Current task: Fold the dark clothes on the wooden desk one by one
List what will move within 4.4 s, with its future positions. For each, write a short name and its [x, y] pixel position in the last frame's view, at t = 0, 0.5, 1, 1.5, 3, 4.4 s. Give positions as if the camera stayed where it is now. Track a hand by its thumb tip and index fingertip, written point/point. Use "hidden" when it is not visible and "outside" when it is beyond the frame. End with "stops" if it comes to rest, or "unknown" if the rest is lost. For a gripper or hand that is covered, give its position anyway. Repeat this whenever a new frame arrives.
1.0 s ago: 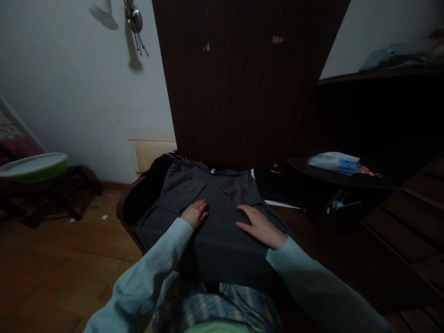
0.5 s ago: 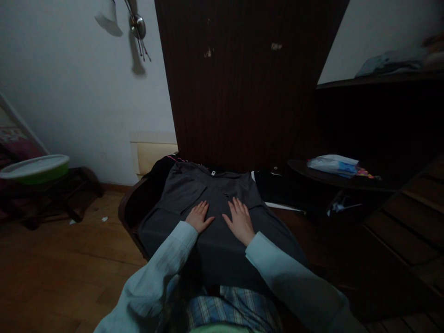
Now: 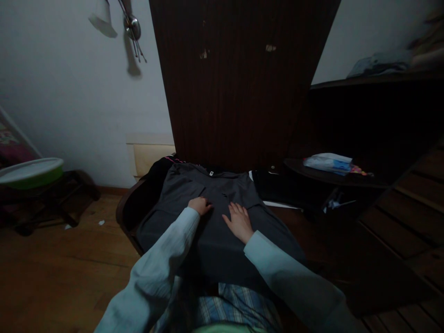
left hand: [213, 207]/[210, 205] [223, 191]/[223, 187] [223, 192]/[224, 187] [226, 192]/[225, 186] [231, 197]/[228, 191] [223, 194]/[218, 185]

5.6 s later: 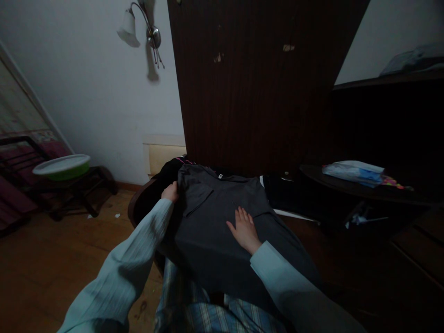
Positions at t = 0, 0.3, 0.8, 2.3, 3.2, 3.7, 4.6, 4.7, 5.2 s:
left hand: [178, 193]/[178, 186] [198, 201]/[204, 189] [197, 213]/[199, 203] [196, 260]/[205, 244] [204, 229]/[204, 220] [203, 229]/[204, 220] [192, 236]/[198, 230] [191, 249]/[195, 247] [171, 302]/[186, 283]
right hand: [228, 221]/[236, 211] [228, 221]/[236, 211] [228, 222]/[235, 211] [214, 180]/[215, 177] [221, 177]/[219, 178] [218, 184]/[218, 180] [204, 217]/[205, 205] unknown

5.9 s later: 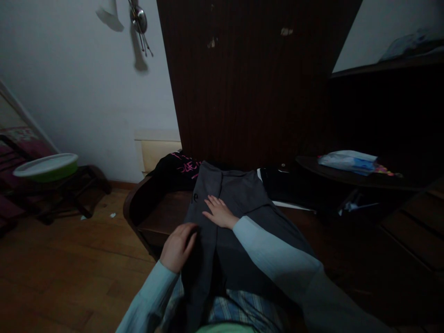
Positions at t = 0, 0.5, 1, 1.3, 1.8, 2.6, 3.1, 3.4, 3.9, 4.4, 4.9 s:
left hand: [196, 235]/[200, 228] [201, 217]/[199, 206] [201, 218]/[199, 206] [201, 217]/[199, 206] [201, 217]/[199, 207] [200, 219]/[198, 209] [203, 217]/[197, 220] [228, 208]/[229, 201] [223, 193]/[222, 185] [227, 198]/[231, 189] [230, 195]/[229, 187]
right hand: [203, 213]/[205, 201] [203, 213]/[205, 201] [203, 213]/[205, 201] [203, 213]/[205, 201] [202, 213]/[204, 201] [256, 187]/[255, 183] unknown

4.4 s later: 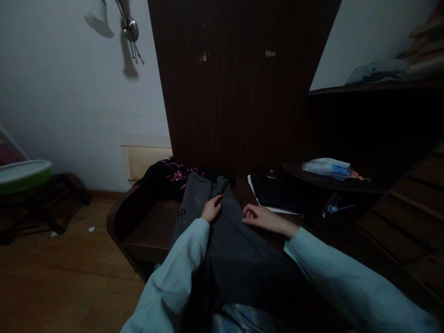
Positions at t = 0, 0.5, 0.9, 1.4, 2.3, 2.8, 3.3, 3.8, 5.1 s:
dark gray skirt: [221, 244] [219, 245] [213, 243] [213, 248] stops
left hand: [220, 205]/[223, 196] [222, 203]/[222, 194] [214, 196]/[214, 191] [218, 198]/[214, 188] [216, 200]/[219, 193] [217, 203]/[222, 197] [219, 202]/[223, 199] [218, 202]/[222, 200] [216, 200]/[221, 195]
right hand: [243, 221]/[243, 216] [274, 282]/[275, 282] [246, 303]/[239, 289] outside [260, 257]/[261, 261] outside/[230, 321] outside [253, 258]/[252, 262] [251, 245]/[250, 241]

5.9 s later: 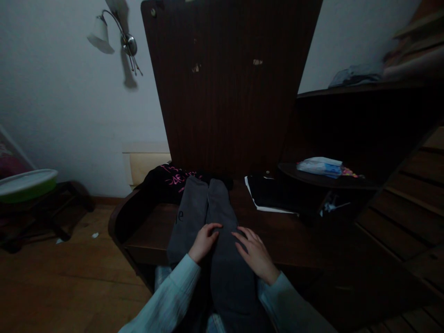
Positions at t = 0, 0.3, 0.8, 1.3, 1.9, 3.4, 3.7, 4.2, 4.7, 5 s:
left hand: [218, 233]/[222, 227] [216, 237]/[220, 228] [219, 235]/[224, 230] [219, 234]/[223, 228] [218, 235]/[223, 229] [220, 242]/[221, 226] [202, 260]/[202, 261] [197, 261]/[198, 264] [199, 260]/[202, 262] [199, 227]/[202, 227]
right hand: [238, 243]/[232, 234] [240, 242]/[240, 235] [247, 235]/[248, 240] [251, 259]/[249, 259] [256, 257]/[255, 262] [227, 230]/[222, 232] [211, 226]/[206, 226] [202, 234]/[204, 234] [206, 233]/[207, 234] [219, 211]/[217, 210]

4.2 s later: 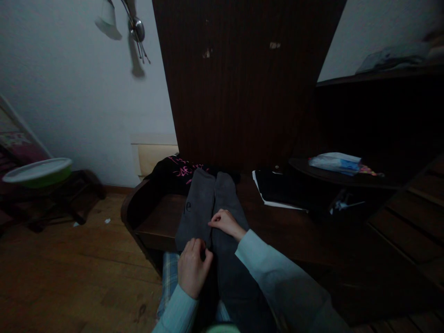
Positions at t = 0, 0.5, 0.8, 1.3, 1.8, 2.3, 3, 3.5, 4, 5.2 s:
dark gray skirt: [217, 240] [216, 238] [216, 239] [216, 239] [217, 240] [215, 239] [216, 240] [215, 238] [215, 235] [217, 225]
left hand: [204, 249]/[205, 252] [206, 249]/[208, 250] [206, 218]/[209, 217] [224, 205]/[225, 197] [220, 203]/[221, 202] [221, 204]/[222, 201] [220, 202]/[221, 200] [215, 201]/[218, 197] [217, 204]/[220, 197] [202, 180]/[208, 168]
right hand: [208, 224]/[211, 224] [212, 224]/[213, 224] [225, 203]/[224, 203] [229, 193]/[232, 193] [237, 190]/[238, 191] [214, 266]/[223, 270] [218, 267]/[217, 262] [202, 270]/[209, 266] [221, 218]/[221, 207] [234, 181]/[228, 169]

